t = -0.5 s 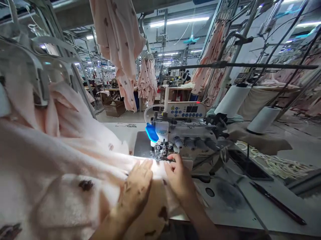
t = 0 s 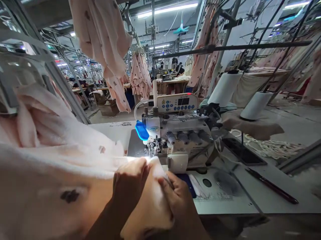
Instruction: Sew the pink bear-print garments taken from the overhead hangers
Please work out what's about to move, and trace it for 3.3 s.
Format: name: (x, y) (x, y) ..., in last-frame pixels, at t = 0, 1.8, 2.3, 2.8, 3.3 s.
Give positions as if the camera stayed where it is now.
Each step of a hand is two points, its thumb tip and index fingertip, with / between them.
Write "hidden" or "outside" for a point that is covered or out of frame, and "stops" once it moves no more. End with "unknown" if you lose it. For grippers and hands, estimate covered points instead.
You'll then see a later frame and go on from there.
pink bear-print fleece garment: (75, 190) (87, 196) (83, 197) (83, 199) (89, 185)
left hand: (146, 164)/(142, 173) (153, 228)/(161, 216) outside/(159, 235) (152, 237)/(157, 234) (141, 201)/(153, 189)
right hand: (157, 175)/(158, 184) (161, 229)/outside outside outside/(162, 238) (168, 213)/(160, 208)

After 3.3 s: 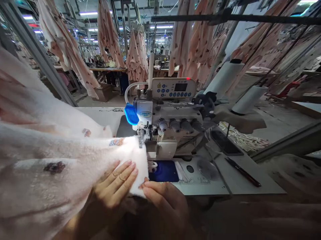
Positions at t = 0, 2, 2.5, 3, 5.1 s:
pink bear-print fleece garment: (65, 170) outside outside outside hidden

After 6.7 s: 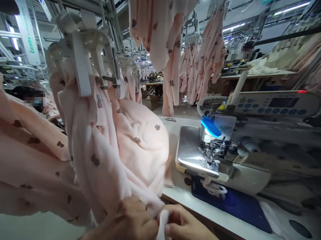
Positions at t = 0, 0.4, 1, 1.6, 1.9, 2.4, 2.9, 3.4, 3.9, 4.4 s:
pink bear-print fleece garment: (103, 163) (103, 178) (133, 166) (152, 161) (150, 155) (153, 153) (157, 159) (154, 165) (153, 166) (158, 162)
right hand: outside/(163, 239) (151, 184)/(150, 177) (218, 170)/(216, 169) (223, 187)/(210, 188) (216, 170)/(219, 171) (220, 168)/(214, 157) (218, 188)/(219, 180) (225, 223)/(226, 234) (237, 231)/(226, 214) (237, 209)/(228, 204)

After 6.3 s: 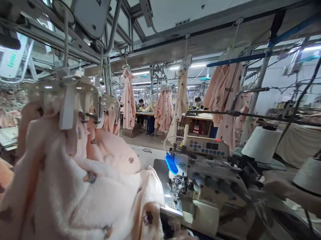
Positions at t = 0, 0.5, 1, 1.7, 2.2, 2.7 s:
pink bear-print fleece garment: hidden outside (57, 187) (44, 207) (48, 206) (43, 213)

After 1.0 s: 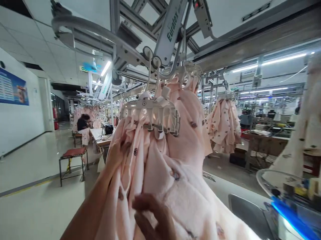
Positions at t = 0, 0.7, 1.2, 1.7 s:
pink bear-print fleece garment: (128, 180) (121, 192) (126, 194) (122, 197)
left hand: (127, 140)/(125, 140) (84, 156)/(85, 150) (106, 171)/(106, 169) (95, 144)/(97, 143)
right hand: (138, 216)/(139, 197) (134, 155)/(129, 158) (119, 178)/(117, 179) (112, 191)/(117, 197)

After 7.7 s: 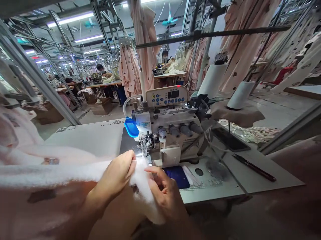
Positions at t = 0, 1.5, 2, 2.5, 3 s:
pink bear-print fleece garment: (60, 197) (59, 213) (52, 213) (64, 201) (88, 179)
left hand: (134, 159)/(132, 167) (151, 221)/(157, 214) (145, 232)/(152, 222) (148, 206)/(150, 185) (133, 176)/(144, 158)
right hand: (149, 178)/(144, 173) (157, 224)/(161, 236) (166, 222)/(158, 207) (163, 208)/(152, 205) (154, 172)/(151, 170)

